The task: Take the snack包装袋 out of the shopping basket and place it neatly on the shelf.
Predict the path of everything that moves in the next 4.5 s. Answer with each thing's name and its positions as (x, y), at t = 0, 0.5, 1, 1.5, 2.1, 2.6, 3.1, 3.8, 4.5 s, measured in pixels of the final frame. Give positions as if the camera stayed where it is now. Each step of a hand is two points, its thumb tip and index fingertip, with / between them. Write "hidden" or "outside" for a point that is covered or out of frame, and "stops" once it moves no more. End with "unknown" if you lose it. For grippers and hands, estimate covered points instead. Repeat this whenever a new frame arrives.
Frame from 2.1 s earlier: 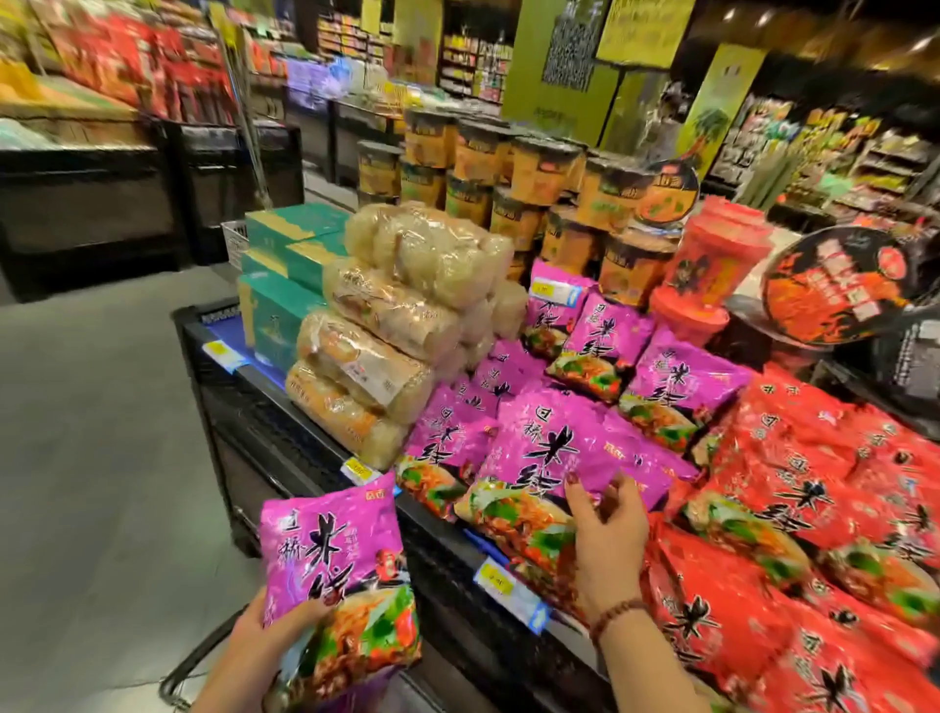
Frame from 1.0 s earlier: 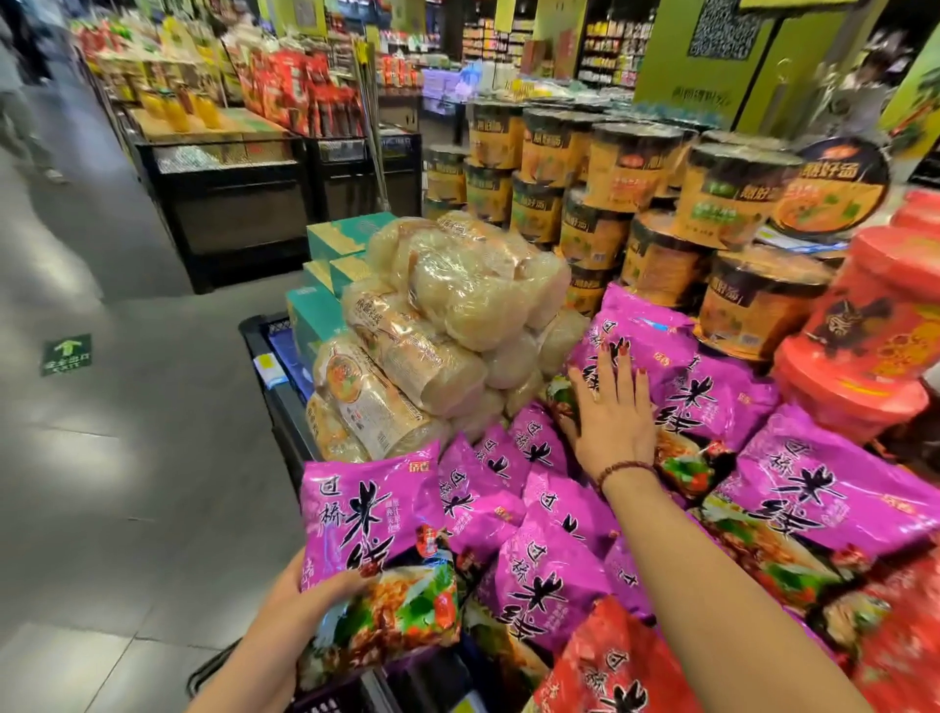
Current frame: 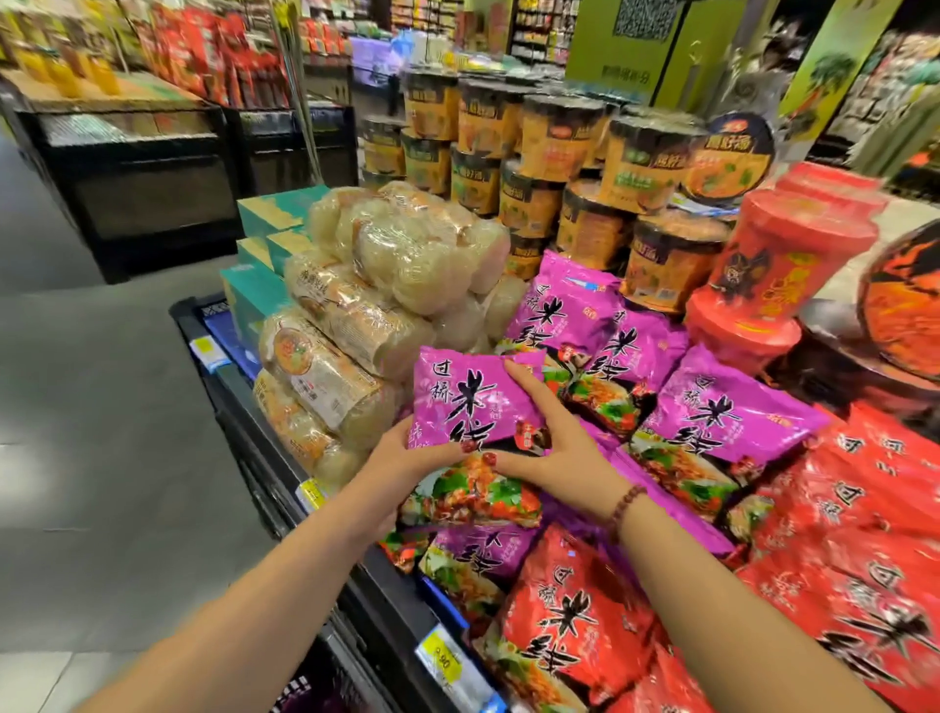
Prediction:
purple rice noodle packet: (477, 437) (599, 373) (600, 380) (600, 376) (579, 391) stops
left hand: (471, 455)/(458, 423) (513, 524)/(508, 468) (506, 519)/(506, 467) (467, 507)/(475, 463) (134, 686)/(149, 653) outside outside outside outside
right hand: (487, 458)/(502, 365) (599, 404)/(639, 346) (561, 410)/(574, 350) (549, 417)/(556, 364) (266, 658)/(286, 590) outside/(253, 695) outside outside outside

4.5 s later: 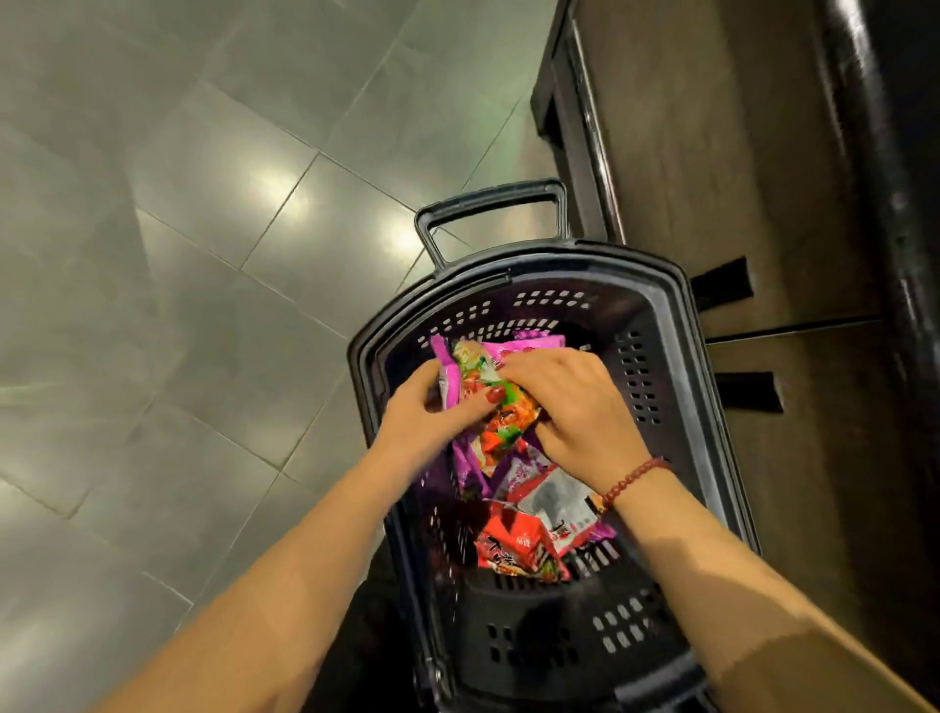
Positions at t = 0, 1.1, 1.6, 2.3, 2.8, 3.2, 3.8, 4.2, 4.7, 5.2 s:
purple rice noodle packet: (492, 404) (478, 420) (500, 441) (500, 456) (479, 475) (506, 576) hidden hidden hidden hidden
purple rice noodle packet: (549, 362) (549, 362) (549, 362) (536, 363) (616, 403) outside hidden hidden hidden hidden
left hand: (501, 395)/(476, 365) (491, 413)/(479, 387) (506, 426)/(480, 411) (506, 442)/(478, 432) (502, 465)/(444, 430) outside/(491, 428) unknown
right hand: (545, 409)/(504, 366) (495, 412)/(487, 394) (564, 365)/(569, 366) (557, 377)/(555, 376) (684, 386)/(687, 408) unknown

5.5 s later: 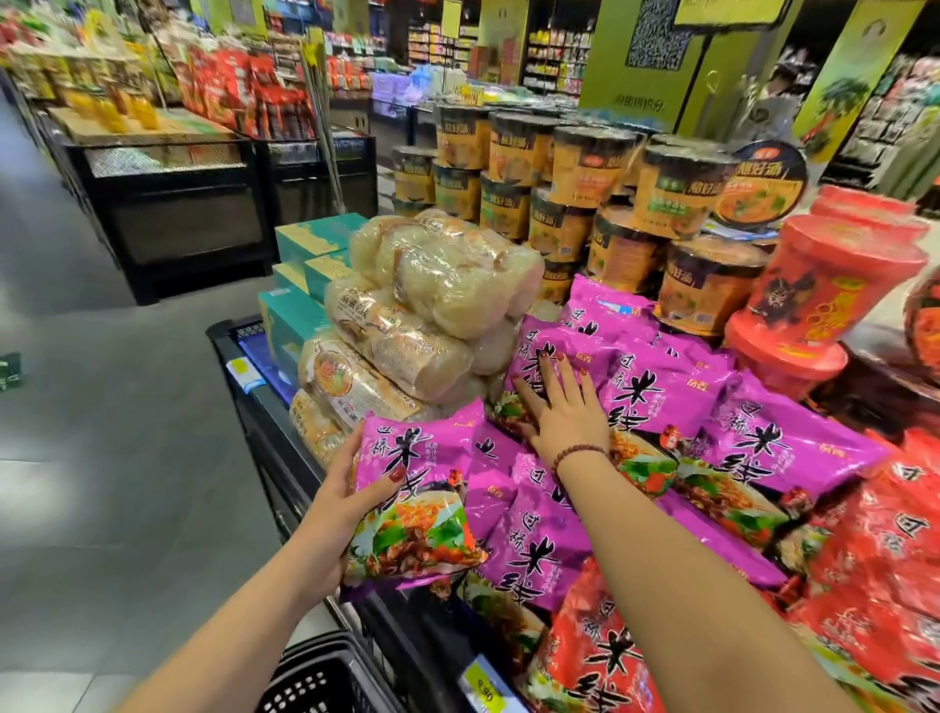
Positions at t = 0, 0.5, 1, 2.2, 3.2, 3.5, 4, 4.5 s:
purple rice noodle packet: (416, 500) (466, 503) (709, 509) (750, 484) hidden hidden hidden hidden
left hand: (405, 467)/(365, 406) (467, 486)/(422, 405) (626, 573)/(611, 471) (587, 624)/(600, 528) outside outside outside outside
right hand: (520, 416)/(519, 367) (519, 465)/(556, 394) (704, 549)/(750, 460) (669, 501)/(710, 434) outside outside outside outside

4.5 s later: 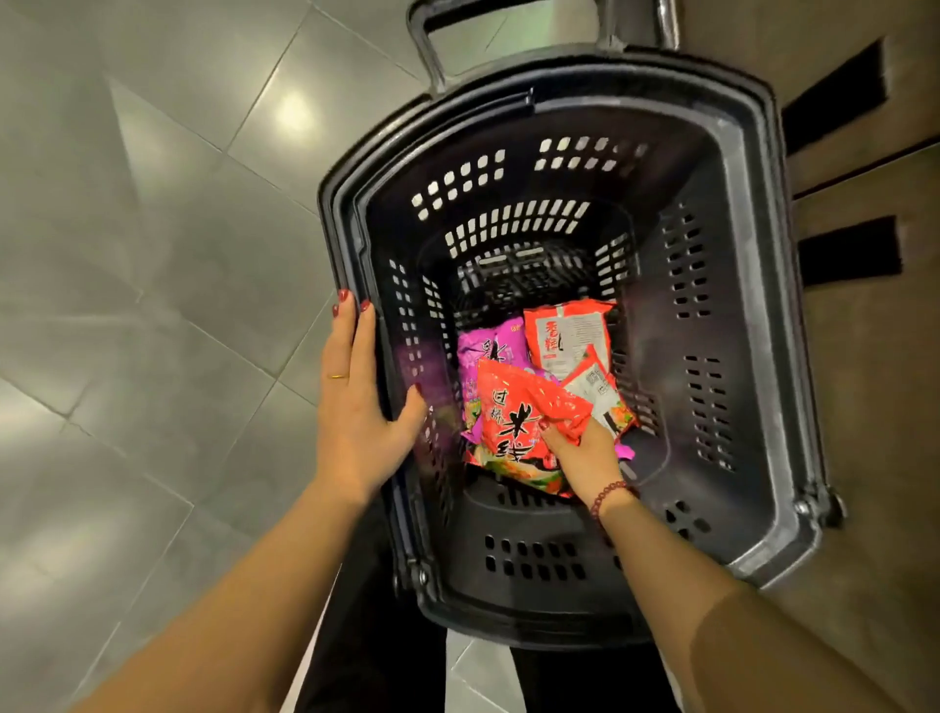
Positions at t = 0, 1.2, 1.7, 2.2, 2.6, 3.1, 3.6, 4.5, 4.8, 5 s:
red rice noodle packet: (526, 426) (500, 280) (509, 279) hidden hidden hidden hidden hidden hidden hidden
left hand: (420, 376)/(363, 303) (515, 305)/(485, 257) (533, 315)/(492, 260) unknown
right hand: (541, 426)/(543, 412) (545, 385)/(617, 392) (587, 405)/(608, 381) unknown

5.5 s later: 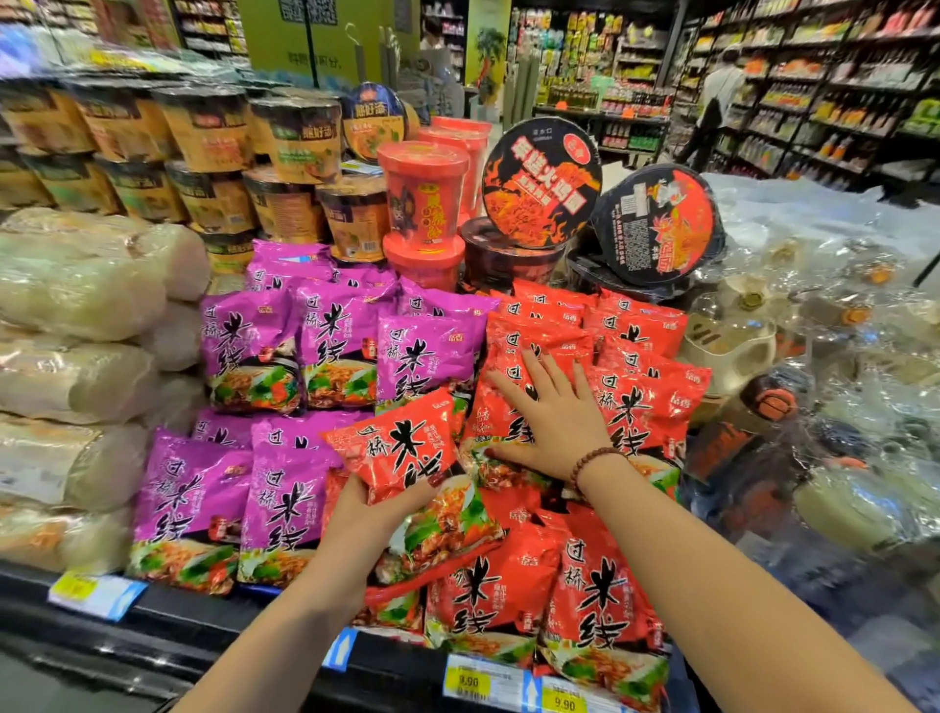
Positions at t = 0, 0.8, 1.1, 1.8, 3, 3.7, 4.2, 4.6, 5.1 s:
red rice noodle packet: (419, 488) (508, 434) (517, 433) (510, 432) hidden hidden hidden hidden hidden
left hand: (439, 479)/(401, 448) (522, 450)/(490, 400) (520, 458)/(487, 369) (491, 493)/(507, 416) outside outside outside outside outside
right hand: (487, 446)/(488, 366) (527, 444)/(554, 371) (533, 462)/(552, 397) (513, 484)/(528, 392) outside outside outside outside outside

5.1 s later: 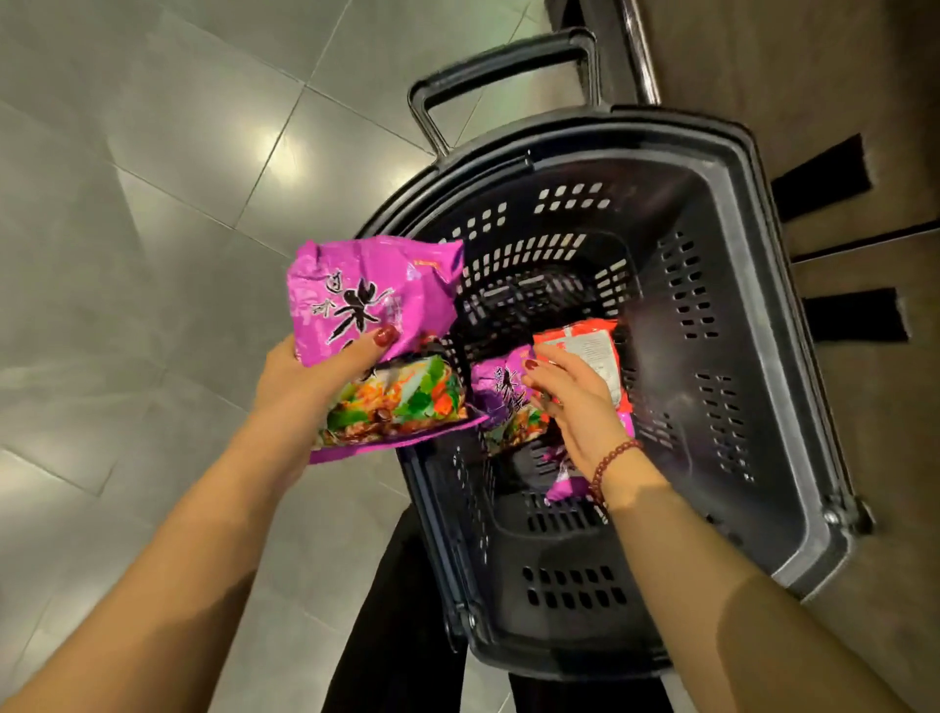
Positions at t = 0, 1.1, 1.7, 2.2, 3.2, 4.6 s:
purple rice noodle packet: (382, 345) (362, 341) hidden hidden hidden hidden
left hand: (406, 342)/(381, 324) (374, 340)/(356, 318) unknown
right hand: (526, 373)/(529, 350) (500, 411)/(523, 386) unknown

